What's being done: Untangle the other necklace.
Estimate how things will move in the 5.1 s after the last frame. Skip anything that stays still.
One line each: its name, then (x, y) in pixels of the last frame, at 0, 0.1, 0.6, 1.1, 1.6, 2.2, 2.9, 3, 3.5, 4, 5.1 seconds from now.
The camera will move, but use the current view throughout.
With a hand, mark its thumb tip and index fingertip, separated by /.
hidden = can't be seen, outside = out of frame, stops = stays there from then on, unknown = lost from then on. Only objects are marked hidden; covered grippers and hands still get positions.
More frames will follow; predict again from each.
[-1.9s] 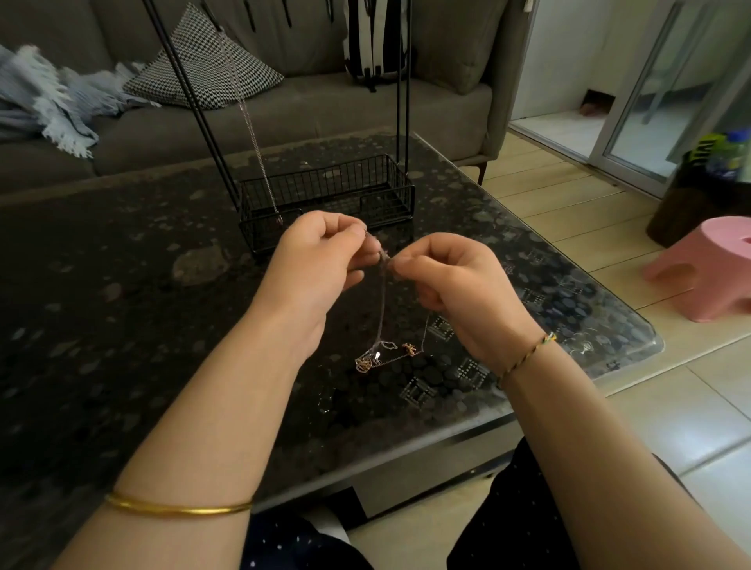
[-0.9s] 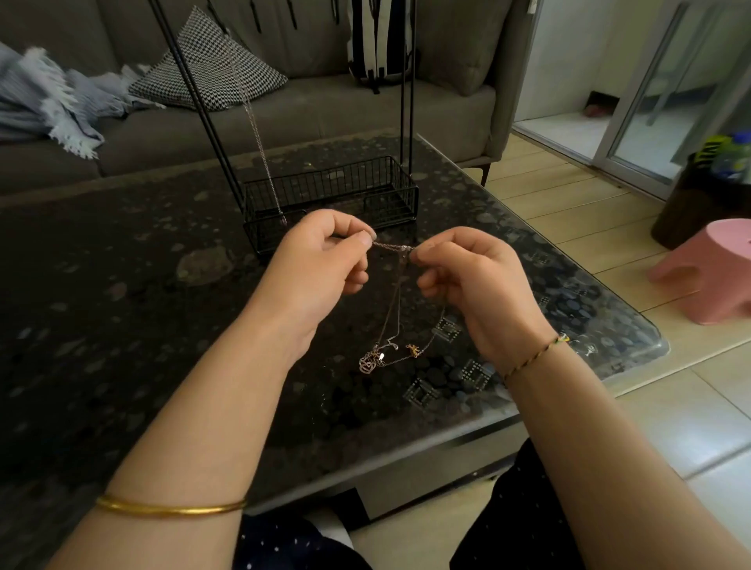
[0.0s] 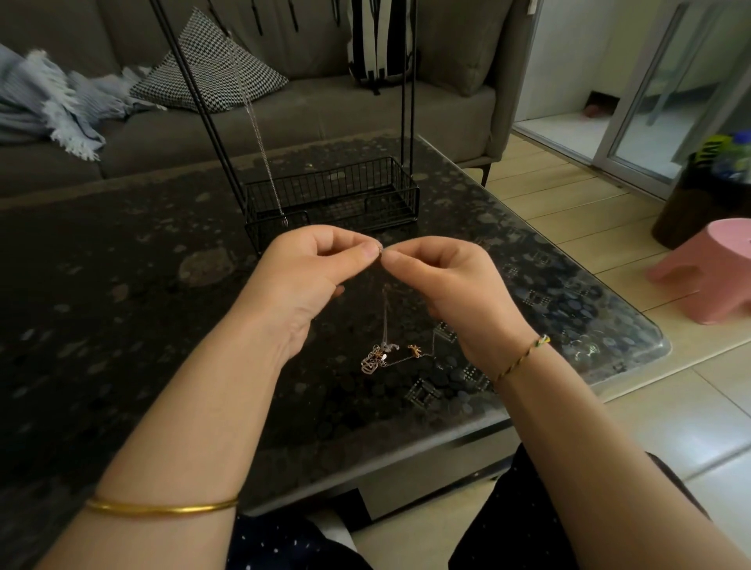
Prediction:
left hand: (378, 247)/(383, 245) (379, 248)/(379, 247) (381, 253)/(402, 237) (383, 251)/(392, 247) (385, 259)/(397, 264) (385, 260)/(399, 256) (378, 249)/(384, 250) (378, 250)/(385, 252) (389, 248)/(401, 238) (388, 246)/(397, 241) (381, 235)/(401, 234)
right hand: (385, 253)/(378, 261) (383, 255)/(382, 267) (390, 253)/(384, 270) (394, 248)/(382, 268) (389, 261)/(386, 280) (390, 264)/(391, 274) (393, 258)/(386, 263) (392, 258)/(391, 265) (395, 254)/(394, 262) (391, 256)/(392, 262) (392, 255)/(388, 260)

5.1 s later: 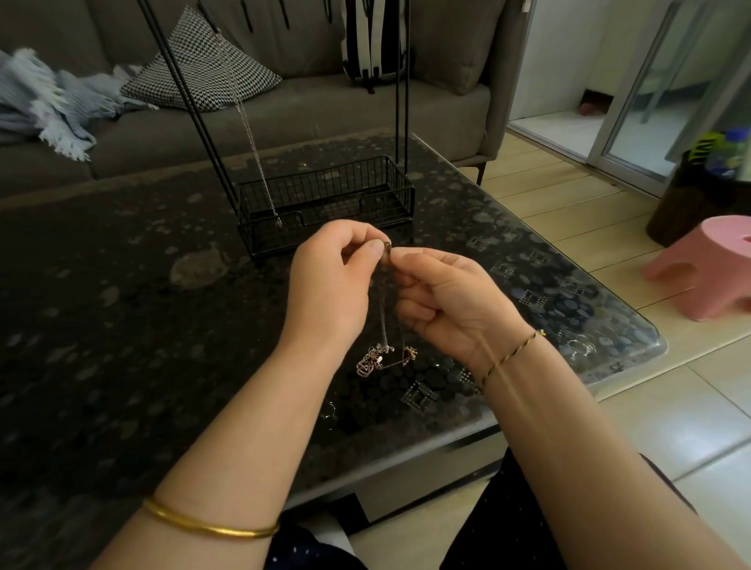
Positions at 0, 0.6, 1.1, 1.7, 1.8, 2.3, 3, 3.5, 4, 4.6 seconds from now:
left hand: (376, 236)/(396, 235) (390, 247)/(407, 238) (392, 254)/(401, 246) (387, 244)/(396, 241) (390, 243)/(399, 242) (399, 250)/(409, 245) (376, 245)/(389, 241) (385, 270)/(404, 261) (424, 288)/(426, 298) (393, 276)/(397, 280)
right hand: (387, 256)/(383, 261) (399, 252)/(396, 257) (392, 257)/(388, 263) (391, 256)/(388, 263) (394, 255)/(393, 262) (403, 253)/(401, 260) (411, 242)/(402, 251) (429, 239)/(426, 248) (421, 243)/(420, 256) (403, 258)/(405, 269)

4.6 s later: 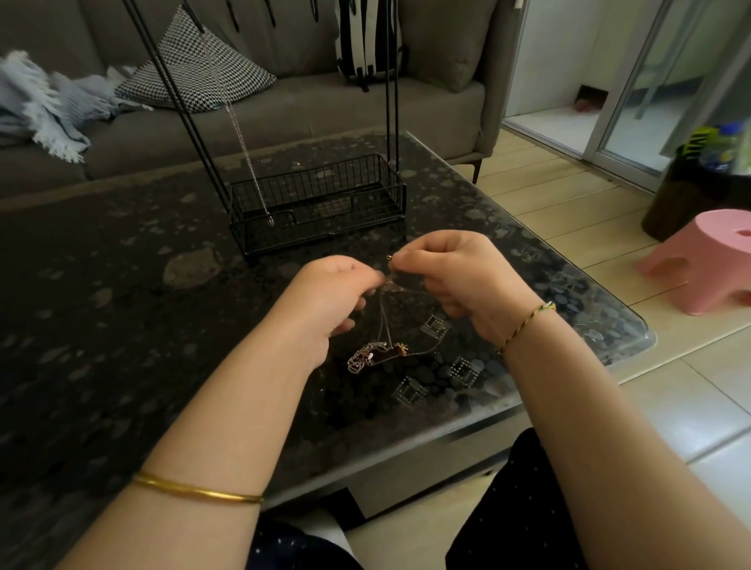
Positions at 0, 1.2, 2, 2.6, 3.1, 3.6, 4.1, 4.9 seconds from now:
thin rose-gold necklace with small charm: (401, 349) (400, 349) (375, 348) (355, 329) (350, 368) (353, 354) (348, 359) (348, 359)
silver necklace with openwork pendant: (364, 355) (355, 354) (338, 360) (301, 356) (297, 359) (286, 357) (310, 346) (351, 327)
left hand: (382, 273)/(386, 277) (336, 258)/(348, 257) (328, 253)/(337, 265) (321, 295)/(326, 295) (290, 291)/(291, 293) (279, 284)/(282, 283) (388, 301)/(404, 290) (375, 282)/(375, 281)
right hand: (391, 255)/(393, 266) (383, 268)/(385, 283) (411, 253)/(408, 260) (457, 234)/(443, 254) (444, 249)/(438, 266) (400, 279)/(403, 289) (395, 268)/(389, 286) (392, 262)/(392, 287)

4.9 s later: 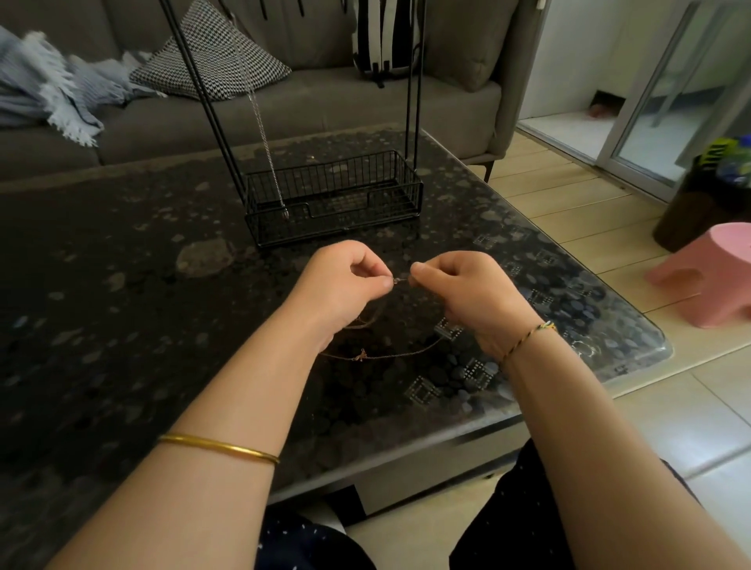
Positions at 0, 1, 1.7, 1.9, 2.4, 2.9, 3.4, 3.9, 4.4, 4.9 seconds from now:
thin rose-gold necklace with small charm: (361, 355) (361, 354) (361, 355) (362, 354) (362, 354) (362, 356) (362, 354) (361, 355) (412, 338) (364, 347)
silver necklace with openwork pendant: (366, 323) (353, 322) (349, 329) (355, 325) (355, 331) (367, 332) (364, 332) (364, 333) (318, 340) (343, 338)
left hand: (392, 279)/(393, 278) (373, 270)/(385, 270) (387, 270)/(395, 274) (384, 267)/(393, 272) (376, 272)/(378, 271) (376, 271)/(383, 271) (380, 277)/(389, 278) (367, 271)/(378, 271) (279, 257)/(286, 259) (340, 344)/(338, 343)
right hand: (411, 260)/(409, 285) (415, 252)/(405, 275) (406, 257)/(394, 269) (405, 259)/(395, 268) (400, 266)/(393, 268) (387, 270)/(390, 272) (391, 267)/(388, 268) (396, 260)/(393, 265) (448, 282)/(453, 284) (368, 324)/(364, 313)

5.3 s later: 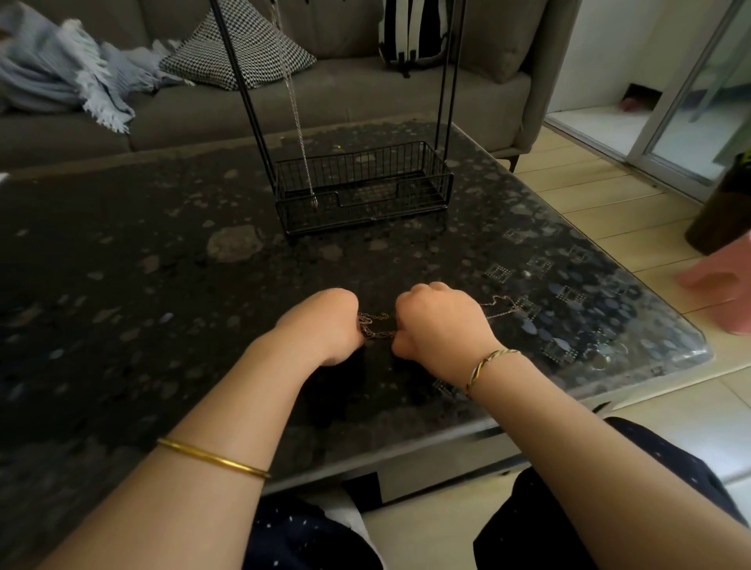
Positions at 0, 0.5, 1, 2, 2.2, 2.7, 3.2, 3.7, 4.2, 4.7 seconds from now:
thin rose-gold necklace with small charm: (387, 335) (402, 299) (408, 288) (421, 262) (431, 259) (461, 307) (407, 329) (420, 290) (455, 268) (482, 316)
silver necklace with openwork pendant: (368, 326) (362, 343) (343, 334) (323, 339) (325, 339) (352, 320) (379, 320) (326, 348) (373, 295) (367, 317)
left hand: (362, 334)/(355, 343) (399, 321)/(398, 301) (368, 285)/(374, 286) (329, 309)/(334, 311) (328, 307)/(329, 310) (330, 308)/(334, 291) (367, 301)/(369, 310) (359, 282)/(363, 288) (349, 295)/(357, 298) (329, 307)/(329, 298)
right hand: (390, 324)/(397, 309) (407, 290)/(401, 299) (423, 286)/(422, 301) (491, 235)/(501, 245) (514, 232)/(524, 244) (523, 233)/(532, 252) (412, 325)/(426, 310) (441, 277)/(433, 283) (476, 250)/(471, 265) (486, 257)/(480, 270)

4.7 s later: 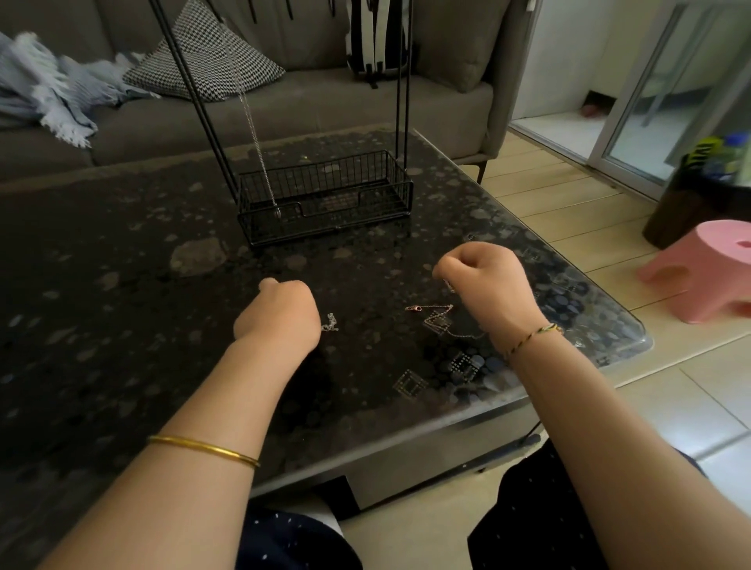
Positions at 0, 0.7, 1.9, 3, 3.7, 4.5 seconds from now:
thin rose-gold necklace with small charm: (440, 317) (440, 315) (399, 320) (397, 311) stops
left hand: (292, 316)/(293, 307) (403, 291)/(411, 294) (371, 284)/(375, 297) (377, 238)/(389, 241) (383, 244)/(392, 248) (381, 249)/(392, 251)
right hand: (441, 261)/(436, 273) (437, 280)/(436, 288) (418, 294)/(418, 295) (393, 254)/(385, 249) (386, 255)/(391, 243) (390, 261)/(394, 273)

